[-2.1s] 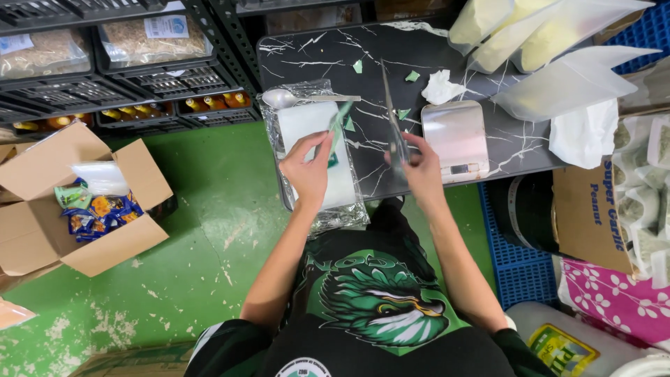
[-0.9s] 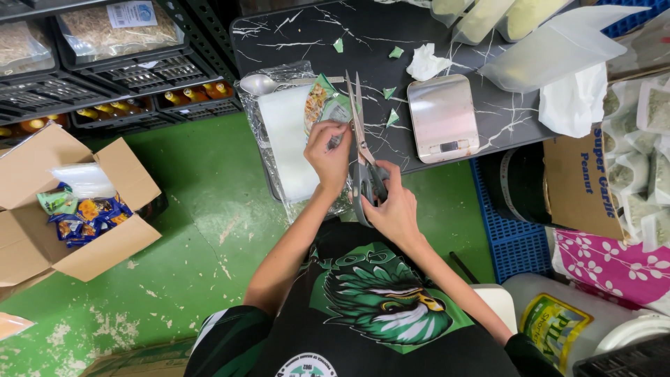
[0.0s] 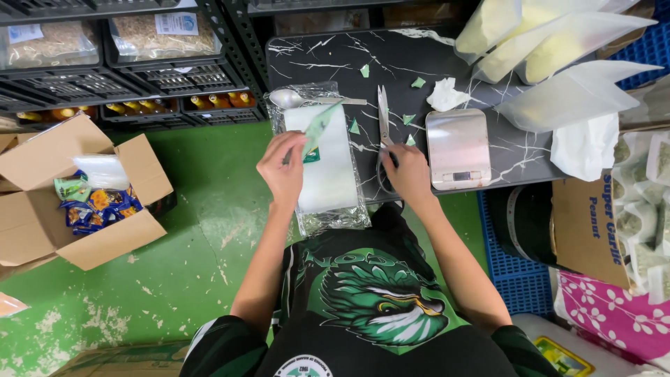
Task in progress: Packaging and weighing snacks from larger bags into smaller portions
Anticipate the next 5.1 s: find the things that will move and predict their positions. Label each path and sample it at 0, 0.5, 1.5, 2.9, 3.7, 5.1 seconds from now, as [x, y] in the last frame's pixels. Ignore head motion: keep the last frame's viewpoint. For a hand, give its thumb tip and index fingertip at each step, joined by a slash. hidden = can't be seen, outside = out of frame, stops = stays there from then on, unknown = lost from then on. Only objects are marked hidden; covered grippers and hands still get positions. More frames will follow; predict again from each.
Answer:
green sour cream and onion bag: [318, 128] [336, 148] [348, 148] [345, 155] [342, 152] [329, 154]
gray-handled scissors: [385, 141] [383, 134] [383, 134] [383, 134] [390, 142] [391, 164]
left hand: [302, 139]/[306, 137] [337, 148]/[322, 117] [337, 147]/[344, 144] [339, 144]/[334, 142] [331, 159]/[318, 147] [309, 144]/[300, 142]
right hand: [381, 155]/[384, 150] [348, 137]/[345, 140] [359, 131]/[353, 132] [358, 146]/[353, 151] [386, 161]/[390, 154] [390, 200]/[398, 164]

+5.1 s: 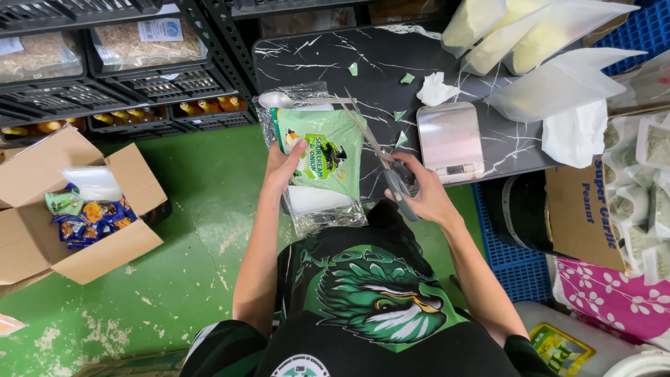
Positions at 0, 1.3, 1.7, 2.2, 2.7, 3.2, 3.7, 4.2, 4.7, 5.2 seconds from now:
gray-handled scissors: [383, 159] [380, 165] [381, 162] [379, 166] [378, 168] [379, 171] [377, 174] [384, 173] stops
left hand: [300, 144]/[291, 142] [297, 146]/[280, 148] [297, 145]/[280, 146] [298, 147]/[282, 147] [300, 152]/[284, 149] [304, 150]/[290, 148] [301, 147]/[292, 148] [301, 149]/[291, 146] [303, 150]/[293, 149] [308, 156]/[294, 152]
right hand: [383, 196]/[390, 159] [386, 199]/[389, 172] [382, 197]/[389, 165] [377, 204]/[386, 165] [382, 206]/[387, 167] [383, 209]/[387, 170] [378, 211]/[383, 172] [384, 207]/[392, 170] stops

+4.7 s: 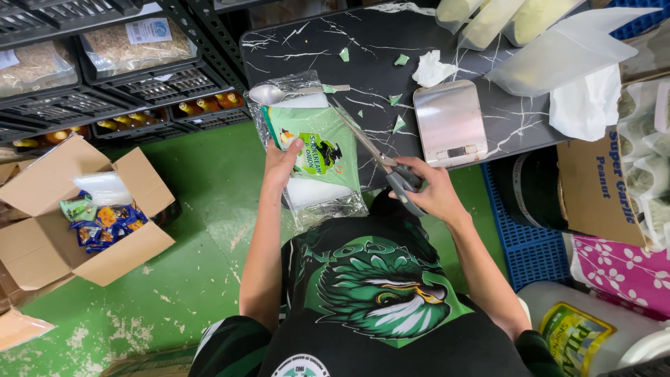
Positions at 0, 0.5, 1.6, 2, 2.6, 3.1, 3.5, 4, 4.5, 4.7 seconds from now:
green sour cream and onion bag: [314, 149] [318, 155] [318, 151] [326, 146] [338, 141] [420, 89] [527, 74] [553, 70] outside outside
gray-handled scissors: [383, 161] [381, 160] [367, 122] [396, 119] stops
left hand: [298, 144]/[289, 142] [304, 149]/[291, 146] [309, 146]/[296, 137] [318, 144]/[298, 137] [313, 123]/[307, 123] [380, 87]/[379, 73] [494, 96]/[482, 68] [537, 110]/[531, 83] [655, 95]/[639, 52] [617, 75]/[595, 15]
right hand: [389, 194]/[394, 161] [385, 195]/[391, 157] [380, 144]/[388, 124] [363, 116]/[360, 107] [362, 110]/[359, 108] [477, 113]/[439, 97] [530, 91]/[494, 72] [565, 86]/[526, 75] outside/[647, 57] outside

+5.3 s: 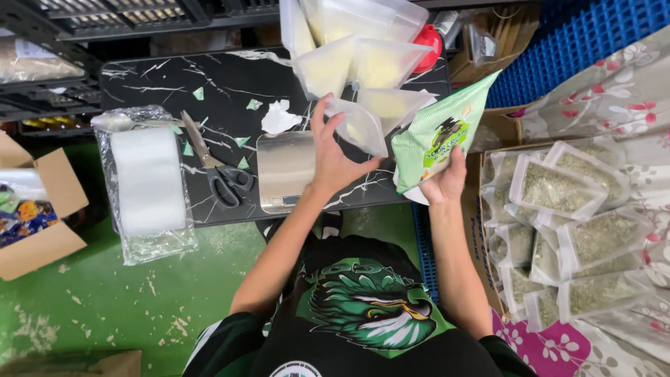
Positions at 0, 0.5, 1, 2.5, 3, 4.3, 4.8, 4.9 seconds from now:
green sour cream and onion bag: [443, 134] [401, 115] [320, 110] [262, 121] [259, 124] [277, 106] [329, 101] [330, 107]
translucent stand-up pouch: [356, 128] [307, 139] [302, 149] [290, 161] [290, 162] [293, 151] [289, 158] [288, 158]
left hand: [386, 153]/[343, 112] [339, 162]/[327, 138] [327, 157]/[293, 139] [280, 136]/[260, 112] [267, 143]/[255, 109] [324, 152]/[255, 136] [311, 166]/[256, 150] [312, 168]/[256, 151]
right hand: [462, 139]/[442, 122] [414, 122]/[411, 98] [326, 117]/[334, 89] [262, 113]/[302, 109] [252, 113]/[299, 114] [279, 55]/[289, 61] [344, 78]/[371, 69] [346, 91]/[344, 80]

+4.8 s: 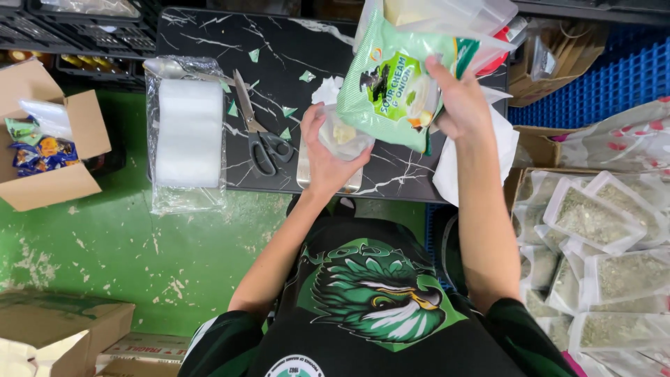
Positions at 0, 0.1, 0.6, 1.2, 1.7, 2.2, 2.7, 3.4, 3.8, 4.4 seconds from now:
green sour cream and onion bag: [400, 82] [402, 87] [387, 96] [384, 82] [404, 82] [376, 72] [336, 87] [317, 85] [324, 84] [322, 96]
translucent stand-up pouch: [343, 133] [343, 133] [328, 125] [321, 127] [328, 126] [329, 127] [319, 140] [315, 137] stops
left hand: [369, 145]/[325, 116] [369, 147]/[324, 117] [355, 141]/[304, 107] [348, 142]/[294, 108] [359, 142]/[305, 106] [362, 145]/[308, 104] [327, 135]/[269, 79] [305, 96]/[302, 107] [309, 106]/[307, 100] [314, 109]/[307, 114]
right hand: [429, 58]/[449, 57] [425, 73]/[422, 62] [407, 87]/[389, 93] [407, 85]/[368, 71] [425, 87]/[412, 81] [381, 88]/[379, 47] [353, 97]/[371, 81] [335, 84]/[368, 85] [341, 116]/[356, 81] [339, 106]/[348, 98]

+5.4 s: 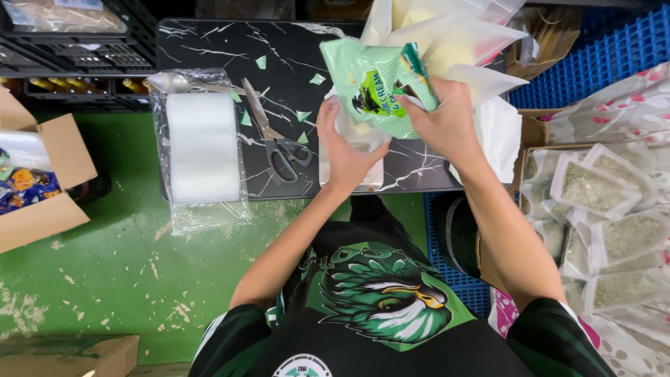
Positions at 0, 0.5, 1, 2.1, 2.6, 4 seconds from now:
green sour cream and onion bag: [379, 88] [397, 83] [409, 83] [401, 105] [425, 111] [443, 81]
left hand: [389, 137]/[336, 103] [390, 142]/[343, 109] [391, 145]/[350, 111] [378, 142]/[335, 103] [394, 153]/[344, 99] [332, 75]/[342, 80]
right hand: [397, 96]/[411, 103] [419, 89]/[433, 103] [422, 87]/[443, 106] [412, 119]/[397, 119] [434, 130]/[414, 123] [441, 116]/[444, 87]

